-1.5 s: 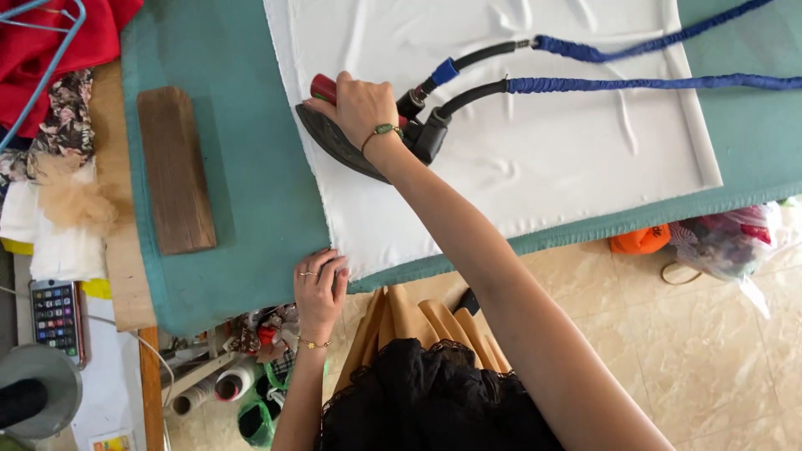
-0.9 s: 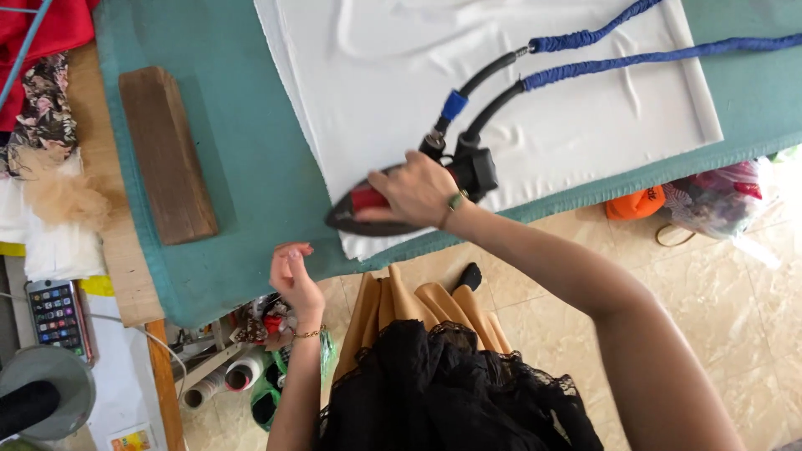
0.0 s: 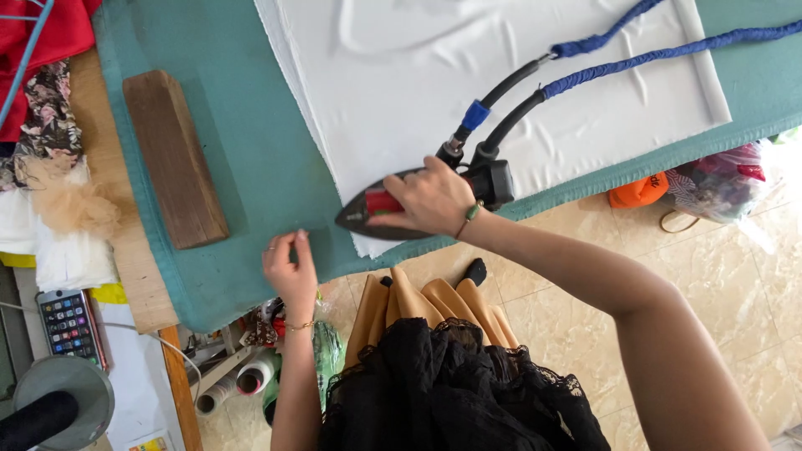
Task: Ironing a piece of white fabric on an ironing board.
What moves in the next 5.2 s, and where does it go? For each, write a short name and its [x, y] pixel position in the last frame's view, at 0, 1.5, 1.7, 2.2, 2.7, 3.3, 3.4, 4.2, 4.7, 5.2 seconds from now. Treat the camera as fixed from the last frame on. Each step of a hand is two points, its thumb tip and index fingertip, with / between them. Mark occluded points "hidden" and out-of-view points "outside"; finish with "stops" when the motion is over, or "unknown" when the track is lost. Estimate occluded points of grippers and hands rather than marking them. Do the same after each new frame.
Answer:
black steam iron with red handle: [420, 200] [466, 162] [435, 123] [373, 29] [377, 21] [356, 45] [338, 25] [373, 121] [375, 45] [456, 138]
white fabric: [501, 88] [485, 70] [502, 52] [519, 30] [518, 20] [487, 26] [484, 26] [469, 20] [476, 45] [460, 28]
left hand: [299, 233]/[303, 236] [366, 218]/[357, 198] [368, 216]/[360, 198] [366, 212]/[355, 198] [374, 210]/[361, 193] [360, 190]/[353, 170] [358, 188]/[352, 171] [348, 193]/[349, 183] [356, 196]/[354, 181] [353, 198]/[352, 186]
right hand: [372, 228]/[402, 194] [419, 166]/[451, 144] [383, 122]/[421, 107] [311, 5]/[354, 3] outside [303, 12]/[342, 13] outside [320, 119]/[361, 108] [320, 33]/[361, 23] [410, 129]/[449, 124]

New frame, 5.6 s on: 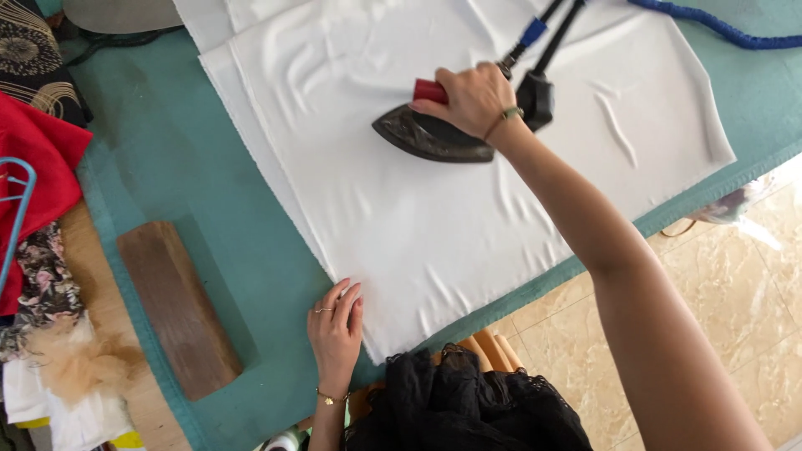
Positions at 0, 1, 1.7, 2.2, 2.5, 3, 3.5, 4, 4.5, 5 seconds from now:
black steam iron with red handle: [460, 119] [556, 153] [576, 151] [616, 154] [631, 84] [659, 83] [688, 115] [716, 156] [718, 165] [710, 168]
white fabric: [451, 169] [453, 140] [450, 135] [447, 132] [435, 140] [451, 151] [464, 153] [476, 156] [474, 147] [462, 150]
left hand: [361, 300]/[358, 287] [508, 264]/[504, 254] [515, 261]/[511, 251] [525, 251]/[521, 241] [535, 248]/[532, 236] [578, 233]/[573, 221] [596, 221]/[589, 211] [589, 223]/[581, 215] [590, 228]/[582, 220] [563, 239]/[552, 229]
right hand: [412, 107]/[448, 97] [507, 160]/[537, 145] [525, 165]/[545, 140] [573, 157]/[598, 145] [586, 84]/[615, 66] [608, 94]/[634, 70] [635, 140]/[657, 113] [671, 193]/[688, 159] [677, 207]/[693, 170] [667, 201]/[684, 173]

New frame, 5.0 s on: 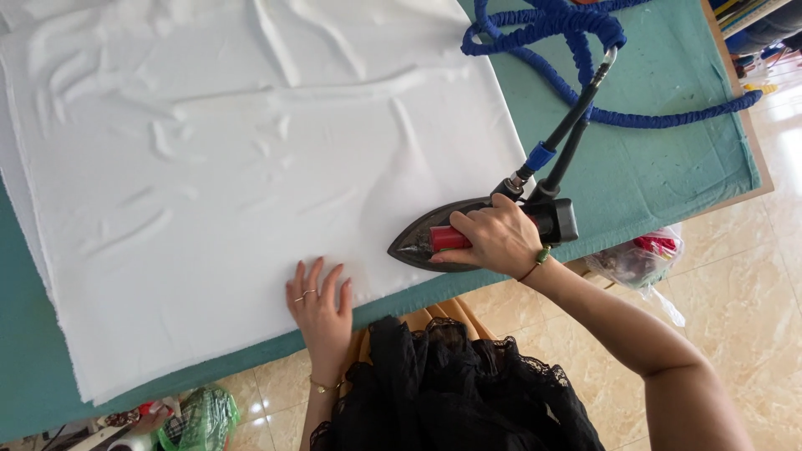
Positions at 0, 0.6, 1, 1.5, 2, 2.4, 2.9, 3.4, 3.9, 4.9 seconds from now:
black steam iron with red handle: [479, 234] [582, 202] [650, 154] stops
white fabric: [263, 169] [272, 163] [274, 169] [297, 166] [298, 159] [295, 166] [306, 212] [315, 223] [328, 206] [313, 178]
left hand: [348, 284]/[341, 271] [216, 332]/[186, 326] [109, 373]/[85, 380] [99, 356]/[91, 371] [109, 342]/[102, 353] [82, 367]/[86, 358] [127, 441]/[130, 420] [198, 434]/[201, 426] [202, 428]/[202, 427] [29, 153]/[18, 148]
right hand: [434, 264]/[469, 235] [547, 187]/[576, 168] [637, 120]/[666, 129] [552, 190]/[567, 173] [558, 202]/[562, 198] [592, 209]/[594, 202] [580, 285]/[585, 281] [563, 319]/[569, 316] [562, 316]/[563, 314] [490, 348]/[496, 349]

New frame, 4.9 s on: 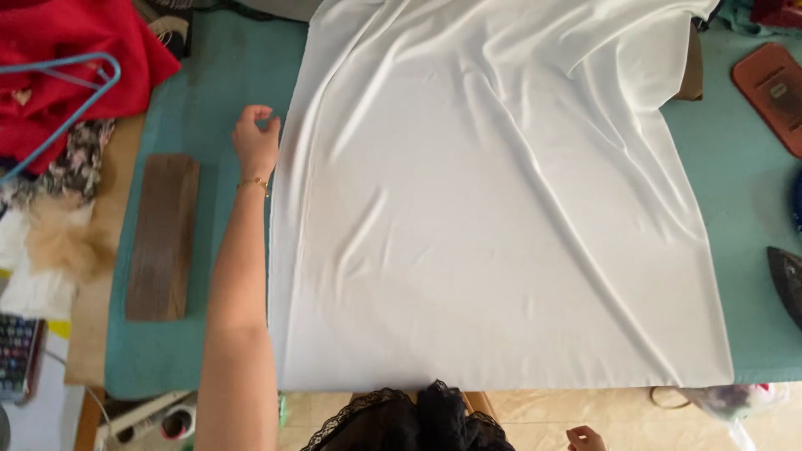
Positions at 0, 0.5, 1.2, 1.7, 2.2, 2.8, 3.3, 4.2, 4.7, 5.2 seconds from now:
white fabric: [489, 213] [491, 209] [482, 213] [486, 212] [482, 219] [482, 219] [482, 219] [476, 237] [473, 238] [480, 232]
left hand: [277, 119]/[269, 112] [315, 52]/[304, 48] [363, 46]/[345, 48] [323, 29]/[320, 31] [312, 89]/[306, 80] [300, 322]/[285, 328] [269, 352]/[247, 359] [251, 382]/[267, 377] [257, 402]/[258, 387] [492, 320]/[474, 285]
right hand: [564, 425]/[567, 428] [525, 450]/outside outside outside [519, 442]/[518, 449] [542, 419]/[542, 421] [572, 422]/[574, 416] [664, 365]/[658, 364] [687, 376]/[677, 377] [683, 240]/[707, 227]

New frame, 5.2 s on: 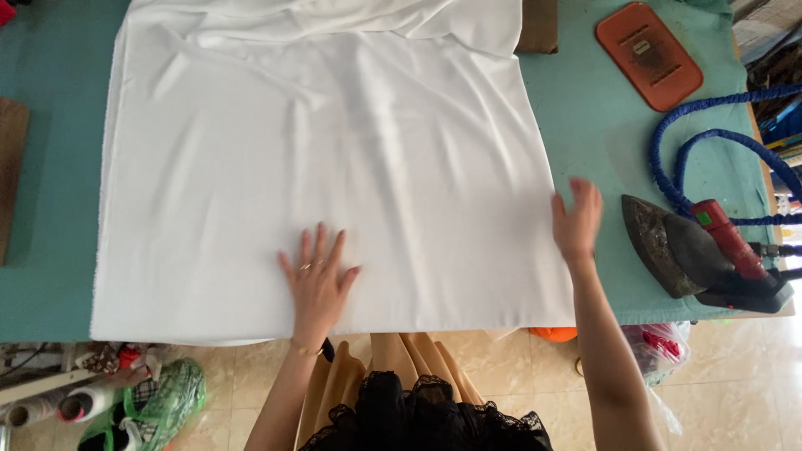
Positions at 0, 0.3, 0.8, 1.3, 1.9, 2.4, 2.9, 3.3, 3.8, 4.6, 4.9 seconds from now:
black steam iron with red handle: [699, 253] [699, 253] [699, 253] [699, 253] [699, 253] [699, 253] [699, 253] [699, 253] [699, 253] [663, 266] [534, 283]
white fabric: [332, 175] [332, 175] [332, 180] [322, 173] [343, 171] [341, 154] [332, 150] [318, 137] [326, 164] [343, 177] [342, 173]
left hand: [349, 267]/[330, 231] [360, 254]/[342, 219] [351, 253]/[333, 217] [181, 245]/[163, 242] [197, 115]/[173, 84] [227, 90]/[213, 58] [226, 95]/[210, 61] [339, 222]/[334, 181] [381, 259]/[375, 219] [462, 321]/[460, 286] [452, 332]/[452, 305]
right hand: [554, 194]/[573, 180] [509, 120]/[526, 110] [524, 111]/[543, 95] [537, 235]/[559, 217] [534, 144]/[561, 128] [538, 98]/[554, 93] [529, 110]/[546, 93] [424, 218]/[435, 187] [519, 200]/[529, 180] [659, 247]/[685, 235] [523, 274]/[541, 256]

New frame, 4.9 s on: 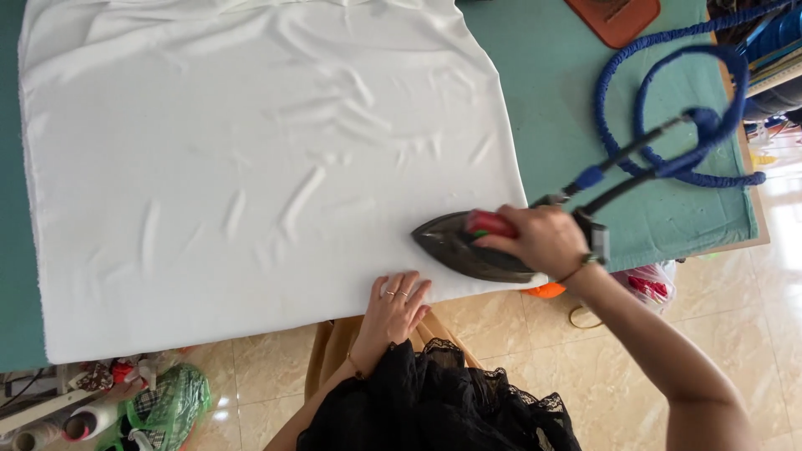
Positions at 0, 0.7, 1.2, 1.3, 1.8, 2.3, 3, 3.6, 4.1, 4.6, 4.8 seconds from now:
black steam iron with red handle: [501, 244] [452, 127] [461, 235] [452, 216] [401, 92] [375, 249] [310, 202] [159, 262] [155, 310] [122, 243] [167, 291]
white fabric: [276, 169] [269, 181] [266, 183] [265, 185] [276, 178] [257, 179] [211, 179] [210, 176] [212, 174] [208, 178] [152, 184]
left hand: [429, 307]/[425, 280] [441, 309]/[437, 292] [456, 321]/[453, 307] [459, 320]/[455, 305] [453, 317]/[450, 298] [276, 316]/[250, 300] [89, 360]/[57, 372] [91, 364]/[114, 361] [97, 369]/[116, 369] [85, 364]/[107, 361] [34, 384]/[35, 380]
right hand: [484, 240]/[501, 216] [413, 120]/[448, 109] [426, 251]/[461, 227] [416, 226]/[450, 203] [354, 72]/[395, 65] [325, 277]/[356, 240] [228, 222]/[271, 194] [41, 292]/[101, 265] [33, 358]/[94, 321] outside/[62, 240] [44, 334]/[103, 296]

